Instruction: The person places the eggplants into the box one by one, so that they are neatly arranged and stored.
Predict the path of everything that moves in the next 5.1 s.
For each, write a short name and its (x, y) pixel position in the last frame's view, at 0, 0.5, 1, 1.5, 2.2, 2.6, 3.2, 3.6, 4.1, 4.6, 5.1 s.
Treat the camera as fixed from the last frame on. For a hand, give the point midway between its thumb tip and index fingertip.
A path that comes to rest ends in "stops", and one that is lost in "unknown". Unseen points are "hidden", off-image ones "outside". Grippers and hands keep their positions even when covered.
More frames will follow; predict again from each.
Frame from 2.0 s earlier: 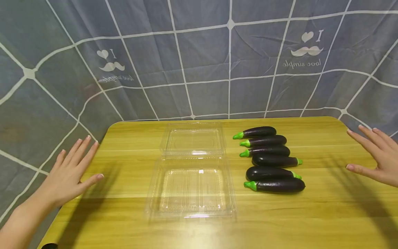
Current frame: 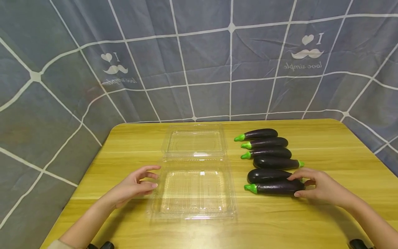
dark purple eggplant with green stem: (275, 188) (275, 188) (273, 183) (266, 177) (250, 170) (237, 166) (213, 167) (201, 168) (194, 170) stops
right hand: (290, 188) (289, 188) (289, 185) (282, 177) (267, 168) (253, 165) (227, 165) (213, 166) (203, 170) (200, 172) (201, 173)

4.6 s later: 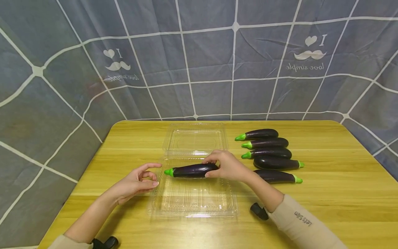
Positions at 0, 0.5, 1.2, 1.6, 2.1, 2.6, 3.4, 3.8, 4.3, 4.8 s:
right hand: (202, 171) (202, 171) (202, 171) (215, 163) (255, 163) (277, 170) (282, 176) stops

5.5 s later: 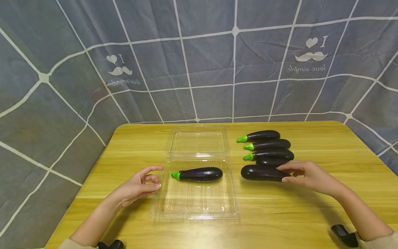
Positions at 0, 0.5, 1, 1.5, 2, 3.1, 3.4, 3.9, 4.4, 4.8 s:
dark purple eggplant with green stem: (267, 174) (262, 170) (250, 167) (235, 167) (218, 169) (196, 179) (195, 181) stops
right hand: (279, 176) (274, 172) (262, 169) (246, 169) (229, 170) (205, 179) (203, 181) (202, 184) stops

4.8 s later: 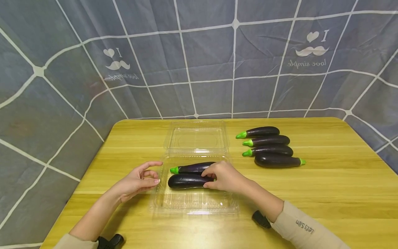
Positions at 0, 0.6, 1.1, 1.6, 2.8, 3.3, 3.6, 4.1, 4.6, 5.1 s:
dark purple eggplant with green stem: (277, 160) (277, 160) (277, 160) (277, 160) (277, 160) (277, 162) (277, 163) (276, 164) (272, 166) (269, 166)
right hand: (200, 183) (206, 173) (236, 160) (267, 156) (291, 157) (290, 159) (290, 161) (288, 166) (284, 168) (282, 169)

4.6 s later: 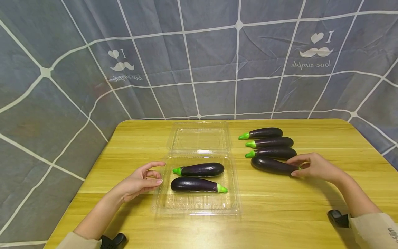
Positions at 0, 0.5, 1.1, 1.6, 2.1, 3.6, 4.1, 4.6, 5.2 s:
dark purple eggplant with green stem: (275, 167) (272, 167) (266, 168) (259, 168) (252, 168) (214, 182) (203, 189) (195, 194) (192, 196)
right hand: (287, 170) (285, 170) (281, 171) (274, 171) (267, 170) (229, 182) (217, 189) (208, 193) (202, 196)

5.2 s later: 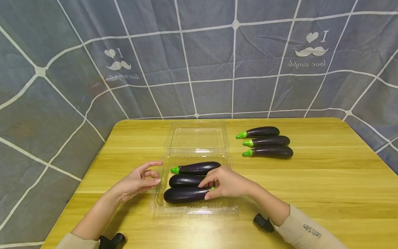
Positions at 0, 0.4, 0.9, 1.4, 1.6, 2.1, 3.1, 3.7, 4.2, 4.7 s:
right hand: (200, 195) (199, 195) (202, 192) (216, 181) (223, 177) (244, 168) (279, 155) (285, 151) (285, 148) (284, 147)

